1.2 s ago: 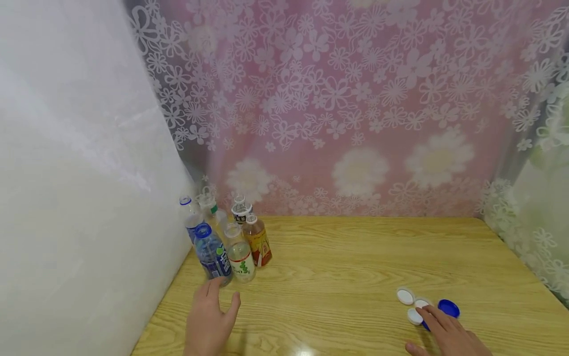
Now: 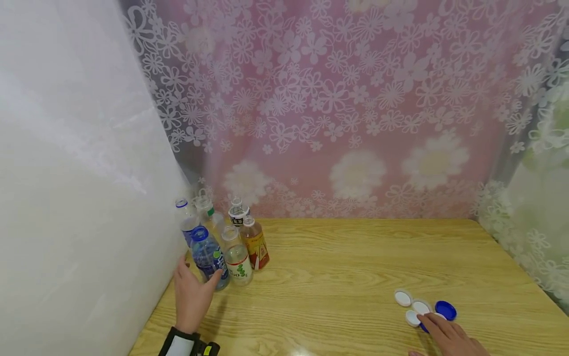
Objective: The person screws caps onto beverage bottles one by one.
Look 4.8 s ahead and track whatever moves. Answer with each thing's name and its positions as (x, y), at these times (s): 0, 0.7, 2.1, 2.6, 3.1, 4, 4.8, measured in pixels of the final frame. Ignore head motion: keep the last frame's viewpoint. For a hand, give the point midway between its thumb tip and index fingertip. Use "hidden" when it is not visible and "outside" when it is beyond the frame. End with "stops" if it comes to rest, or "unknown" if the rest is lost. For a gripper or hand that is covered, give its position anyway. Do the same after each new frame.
wide-mouth bottle with blue label: (209, 259) (208, 258) (209, 267) (237, 277) (255, 291) (280, 304) (283, 305)
left hand: (206, 261) (213, 260) (214, 273) (239, 282) (258, 292) (280, 308) (283, 311)

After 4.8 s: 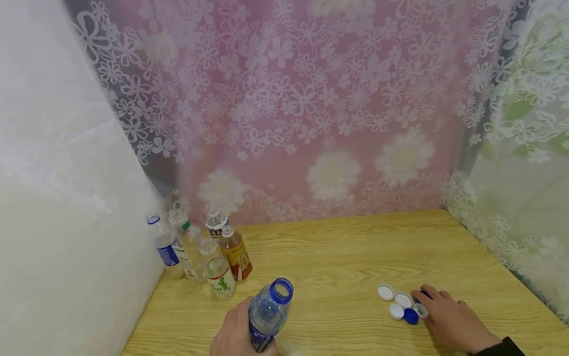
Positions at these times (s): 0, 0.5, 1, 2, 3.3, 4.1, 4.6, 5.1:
wide-mouth bottle with blue label: (269, 313) (269, 315) (270, 316) (282, 323) (294, 331) (302, 333) (307, 335) (310, 338)
large blue bottle cap: (426, 296) (423, 297) (423, 305) (408, 308) (349, 305) (333, 313) (329, 322) (333, 327)
left hand: (269, 319) (271, 320) (270, 320) (281, 328) (291, 329) (298, 330) (301, 331) (303, 333)
right hand: (420, 309) (420, 308) (423, 306) (401, 308) (348, 307) (331, 312) (330, 319) (335, 323)

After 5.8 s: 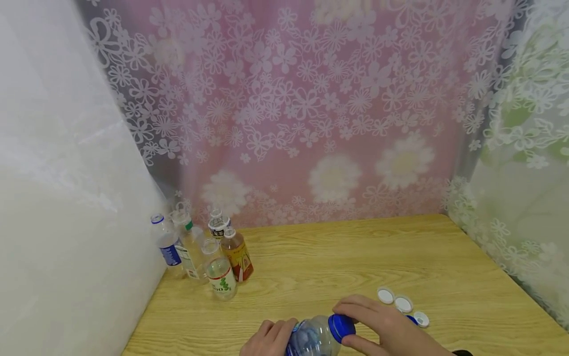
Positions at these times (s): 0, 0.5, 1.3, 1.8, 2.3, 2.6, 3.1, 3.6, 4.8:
large blue bottle cap: (341, 327) (342, 329) (345, 333) (346, 331) (346, 336) (346, 336) (352, 332) (349, 334) (355, 340)
left hand: (307, 334) (307, 335) (312, 341) stops
right hand: (341, 324) (341, 329) (344, 328) (344, 329) (345, 334) (344, 333) (344, 330) (344, 323) (351, 337)

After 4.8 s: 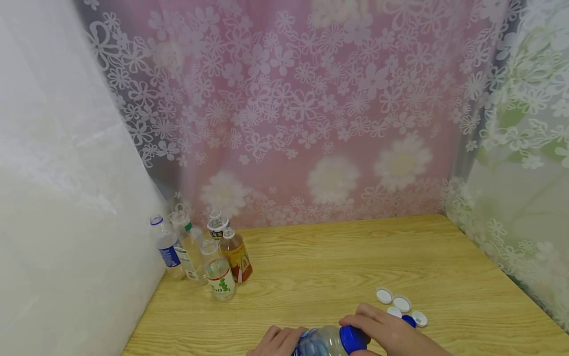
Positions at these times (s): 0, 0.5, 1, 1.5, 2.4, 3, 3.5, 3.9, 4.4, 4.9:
wide-mouth bottle with blue label: (320, 344) (320, 343) (320, 344) (320, 343) (329, 340) (352, 289) (391, 250) (409, 242) (419, 233) (418, 232)
large blue bottle cap: (353, 339) (352, 338) (354, 341) (354, 339) (360, 336) (394, 266) (415, 222) (425, 210) (431, 204) (428, 202)
left hand: (315, 343) (315, 342) (317, 343) (316, 341) (322, 337) (305, 331) (295, 332) (291, 333) stops
right hand: (349, 336) (348, 334) (355, 338) (352, 335) (352, 331) (386, 265) (406, 222) (417, 209) (423, 203) (421, 201)

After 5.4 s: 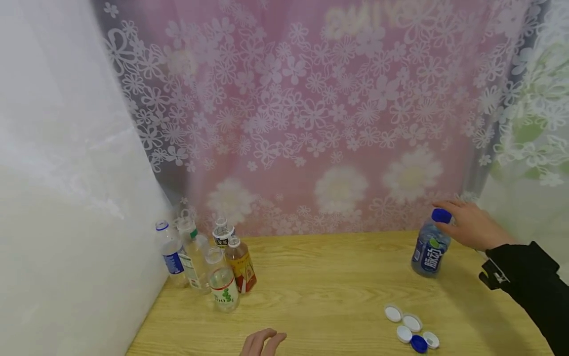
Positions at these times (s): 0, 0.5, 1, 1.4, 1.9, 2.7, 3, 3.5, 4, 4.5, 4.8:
left hand: (296, 347) (297, 349) (298, 350) (299, 351) (299, 351) (275, 327) (248, 306) (215, 283) (214, 275) (220, 274) (225, 276)
right hand: (434, 215) (426, 240) (406, 278) (395, 306) (385, 332) (382, 345) (383, 349) (386, 354) outside stops

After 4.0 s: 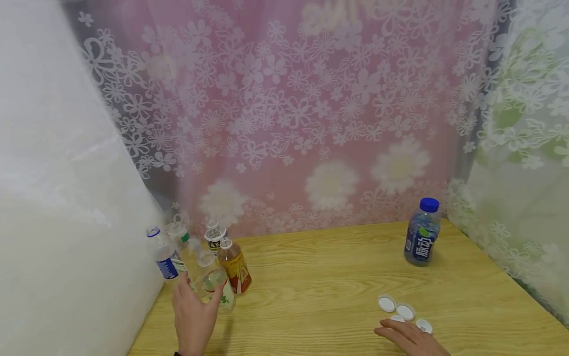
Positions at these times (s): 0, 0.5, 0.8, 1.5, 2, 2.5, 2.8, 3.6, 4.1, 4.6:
clear bottle with white, red and green label: (214, 282) (215, 282) (214, 282) (213, 283) (210, 287) (222, 292) (234, 298) (274, 326) (282, 332) hidden
left hand: (207, 278) (214, 277) (219, 278) (222, 280) (221, 283) (233, 289) (247, 296) (289, 325) (293, 335) unknown
right hand: (382, 346) (384, 347) (386, 348) (386, 347) (387, 348) (387, 347) (387, 346) (385, 335) (381, 324) (378, 319)

